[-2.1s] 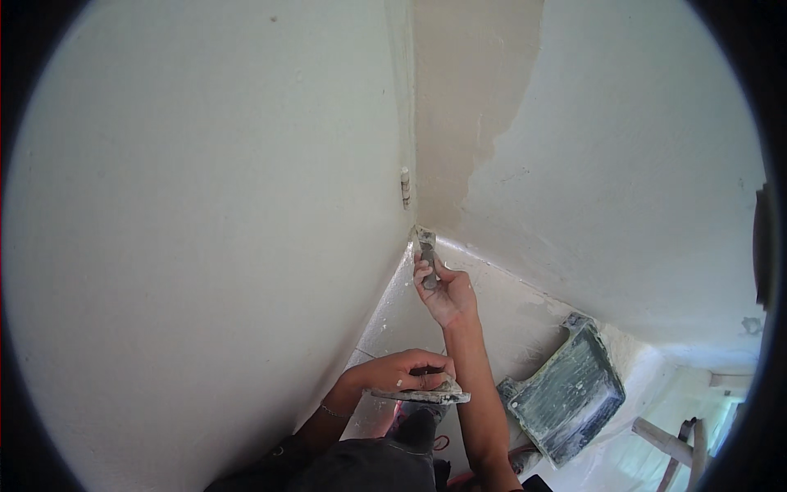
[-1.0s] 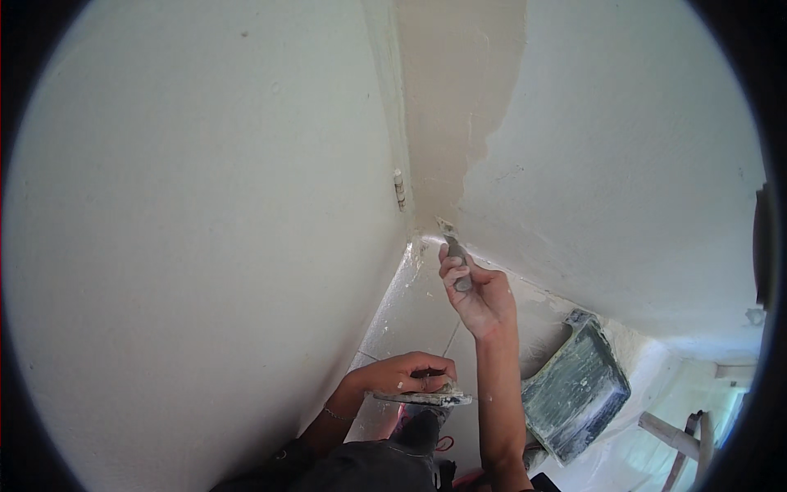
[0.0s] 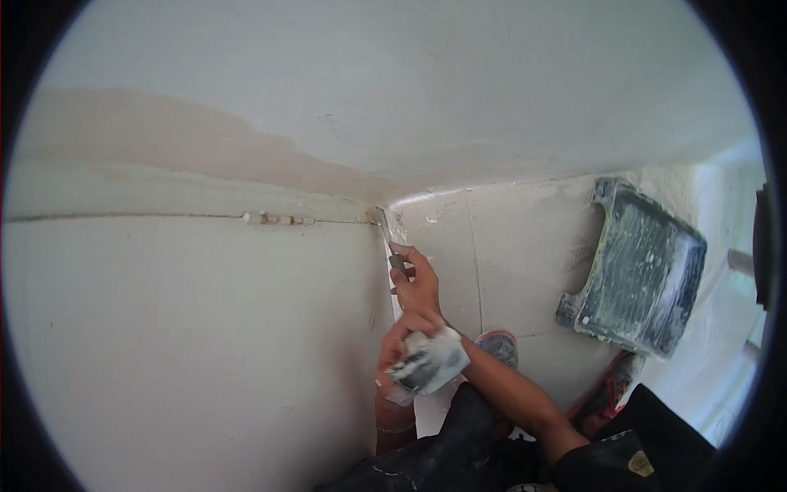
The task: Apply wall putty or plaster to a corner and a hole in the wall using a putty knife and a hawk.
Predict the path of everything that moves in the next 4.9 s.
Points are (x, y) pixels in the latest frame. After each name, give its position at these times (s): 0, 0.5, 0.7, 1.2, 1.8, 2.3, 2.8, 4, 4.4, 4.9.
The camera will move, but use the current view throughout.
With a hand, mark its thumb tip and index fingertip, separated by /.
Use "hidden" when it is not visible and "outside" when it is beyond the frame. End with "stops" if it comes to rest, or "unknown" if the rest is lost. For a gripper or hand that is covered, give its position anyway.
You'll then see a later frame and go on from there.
narrow putty knife with dark handle: (390, 244) (377, 241) (376, 246) (384, 243) (381, 250) (384, 252) (394, 250) (437, 257) (466, 310) (488, 278)
rectangular metal hawk smeared with putty: (427, 363) (410, 353) (409, 349) (412, 352) (410, 355) (410, 356) (414, 357) (402, 338) (409, 311) (413, 323)
left hand: (403, 355)/(444, 340) (374, 381)/(388, 326) (376, 379)/(390, 326) (375, 376)/(393, 323) (374, 385)/(393, 322) (372, 379)/(394, 328) (380, 382)/(400, 329) (356, 349)/(388, 301) (360, 321)/(406, 280) (360, 328)/(414, 291)
right hand: (394, 273)/(393, 247) (380, 271)/(379, 243) (383, 277)/(377, 251) (391, 268)/(388, 244) (400, 280)/(388, 255) (403, 280)/(392, 256) (411, 273)/(399, 250) (458, 267)/(442, 256) (488, 317)/(468, 305) (523, 291)/(496, 287)

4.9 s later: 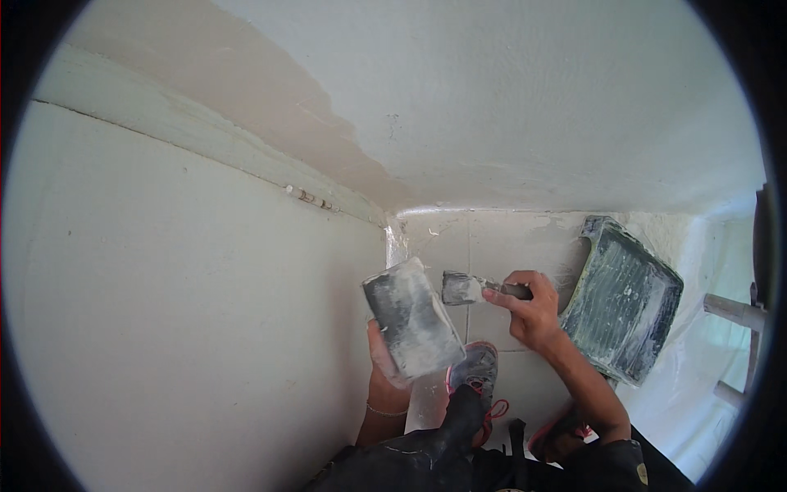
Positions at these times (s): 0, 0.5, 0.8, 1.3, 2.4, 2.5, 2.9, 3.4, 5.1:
narrow putty knife with dark handle: (484, 289) (493, 326) (487, 326) (482, 323) (481, 287) (499, 289) (475, 324) (484, 311) (454, 228)
rectangular metal hawk smeared with putty: (413, 320) (391, 295) (394, 301) (419, 318) (424, 333) (415, 329) (408, 326) (416, 334) (446, 328)
left hand: (364, 318)/(418, 291) (364, 317)/(385, 272) (358, 314)/(385, 275) (363, 342)/(400, 279) (379, 357)/(415, 298) (365, 349)/(407, 291) (365, 346)/(402, 293) (368, 332)/(407, 288) (429, 316)/(435, 293)
right hand: (513, 305)/(491, 296) (519, 331)/(500, 323) (515, 329)/(494, 324) (507, 325)/(485, 318) (519, 297)/(487, 286) (530, 296)/(498, 285) (503, 318)/(480, 319) (510, 310)/(482, 309) (470, 249)/(464, 226)

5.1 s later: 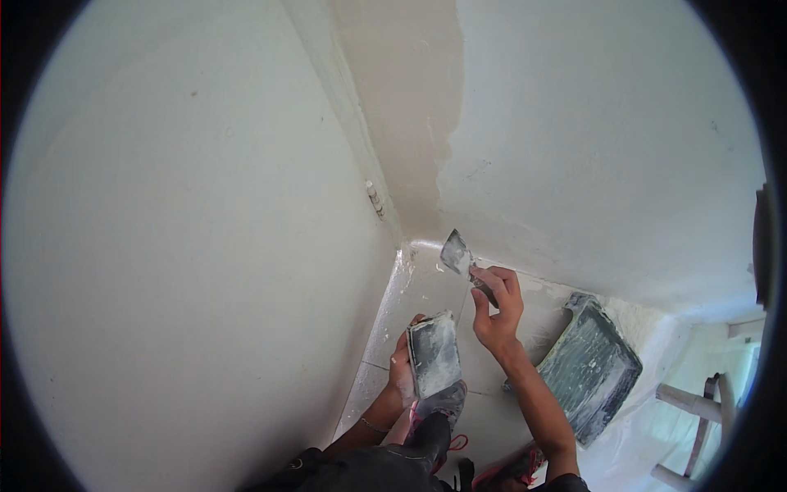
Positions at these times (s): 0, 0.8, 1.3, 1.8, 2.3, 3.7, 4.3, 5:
narrow putty knife with dark handle: (470, 268) (506, 253) (478, 243) (434, 192) (432, 182) (436, 181) (539, 264) (491, 340)
left hand: (421, 340)/(431, 320) (433, 338)/(442, 328) (430, 338)/(441, 323) (433, 342)/(441, 327) (426, 338)/(440, 323) (433, 340)/(439, 328) (417, 329)/(446, 321) (393, 327)/(448, 318)
right hand: (477, 290)/(480, 268) (514, 269)/(517, 245) (490, 262)/(484, 239) (461, 217)/(441, 189) (468, 207)/(439, 177) (477, 206)/(444, 177) (558, 280)/(543, 264) (506, 346)/(486, 338)

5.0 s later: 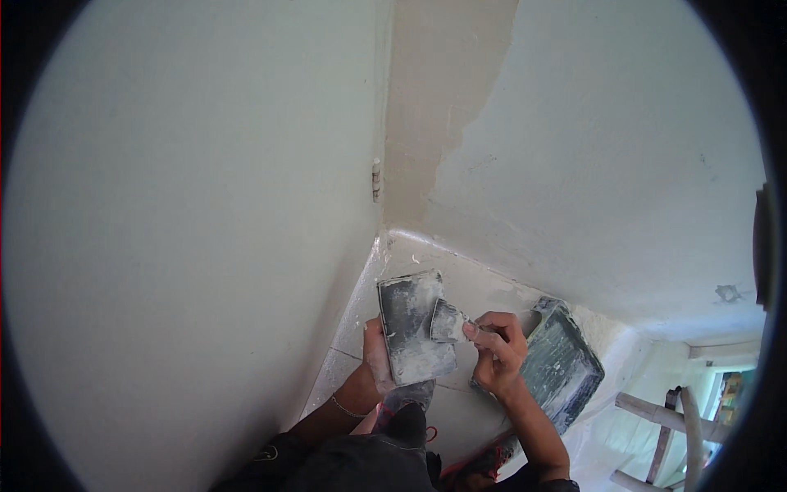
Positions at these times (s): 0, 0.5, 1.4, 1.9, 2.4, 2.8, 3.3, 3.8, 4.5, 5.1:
narrow putty knife with dark handle: (471, 330) (473, 344) (520, 301) (676, 327) (665, 315) (667, 327) (669, 335) (643, 324) (638, 317) (632, 310)
rectangular metal hawk smeared with putty: (414, 327) (393, 312) (387, 335) (450, 272) hidden (615, 330) (632, 353) (585, 358) (622, 368) (616, 358)
left hand: (376, 309)/(431, 305) (342, 306)/(400, 286) (341, 323)/(387, 292) (381, 305)/(445, 167) unknown
right hand: (484, 338)/(468, 326) (496, 342)/(479, 342) (544, 316)/(525, 316) (675, 345)/(670, 332) (663, 337)/(661, 315) (666, 343)/(663, 321) (666, 350)/(665, 330) (641, 336)/(639, 321) (627, 324)/(642, 323) (623, 315)/(640, 312)

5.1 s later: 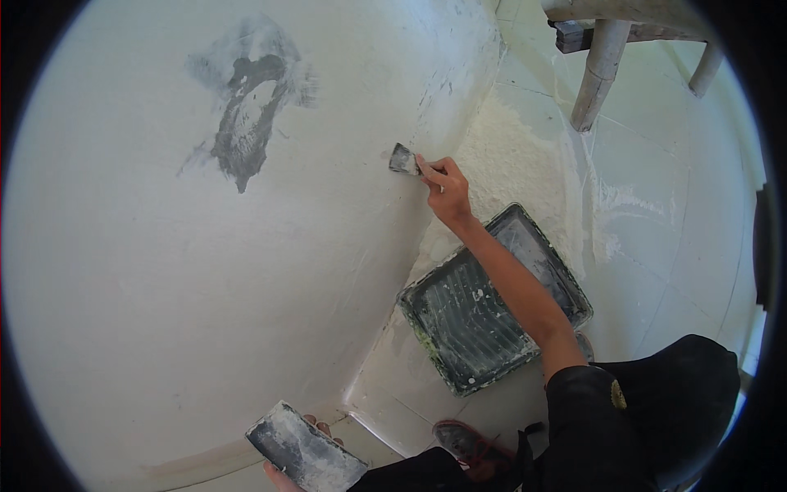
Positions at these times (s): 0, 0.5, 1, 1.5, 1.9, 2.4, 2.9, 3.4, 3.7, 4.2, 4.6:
narrow putty knife with dark handle: (418, 170) (409, 165) (441, 163) (444, 167) (424, 165) (429, 167) (441, 171) (360, 336) (331, 413) (339, 383) (314, 422)
rectangular metal hawk smeared with putty: (305, 451) (305, 452) (310, 453) (308, 454) (312, 451) (310, 453) (310, 452) (312, 433) (303, 441) (290, 446) (301, 440)
left hand: (272, 465)/(288, 416) (274, 465)/(290, 420) (276, 464)/(299, 417) (277, 466)/(304, 421) (278, 464)/(300, 419) (272, 463)/(289, 418) (269, 464)/(288, 419) (274, 446)/(292, 413) (274, 449)/(287, 418) (252, 465)/(266, 426) (277, 446)/(286, 415)
right hand: (429, 178)/(418, 158) (420, 174)/(411, 153) (449, 178)/(440, 154) (454, 181)/(443, 158) (440, 175)/(426, 155) (446, 179)/(429, 159) (452, 182)/(438, 163) (372, 347)/(344, 321) (348, 409)/(311, 405) (351, 384)/(343, 388) (320, 422)/(303, 410)

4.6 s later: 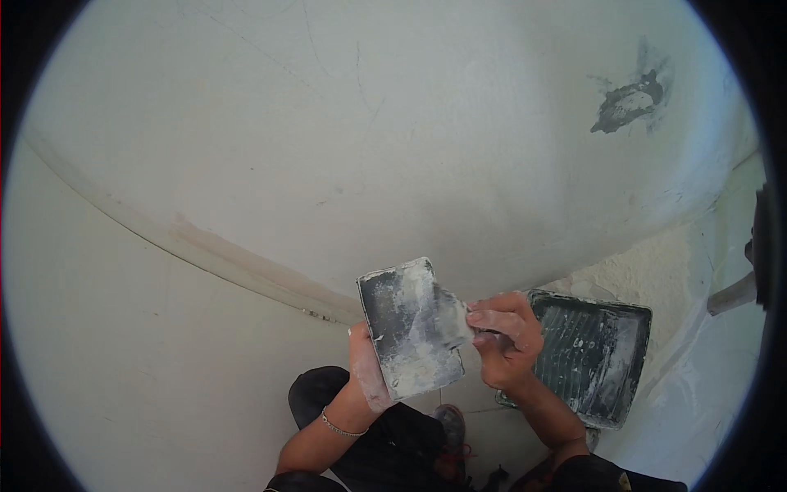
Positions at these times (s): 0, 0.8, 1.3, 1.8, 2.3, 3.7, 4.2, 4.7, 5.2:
narrow putty knife with dark handle: (471, 327) (455, 311) (548, 282) (505, 296) (491, 311) (460, 320) (477, 342) (471, 316) (528, 301)
rectangular metal hawk smeared with putty: (409, 330) (406, 345) (399, 340) (412, 343) (426, 345) (422, 350) (374, 326) (402, 342) (379, 334)
left hand: (375, 315)/(423, 298) (366, 330)/(417, 314) (346, 312)/(408, 301) (369, 322)/(423, 310) (386, 317)/(437, 317) (385, 322)/(433, 319) (328, 309)/(376, 288) (376, 324)/(393, 298) (336, 313)/(374, 292)
right hand: (473, 331)/(475, 309) (455, 318)/(453, 315) (513, 322)/(501, 293) (517, 322)/(502, 307) (502, 328)/(482, 297) (473, 332)/(461, 310) (488, 351)/(482, 332) (484, 332)/(477, 312) (525, 319)/(526, 305)

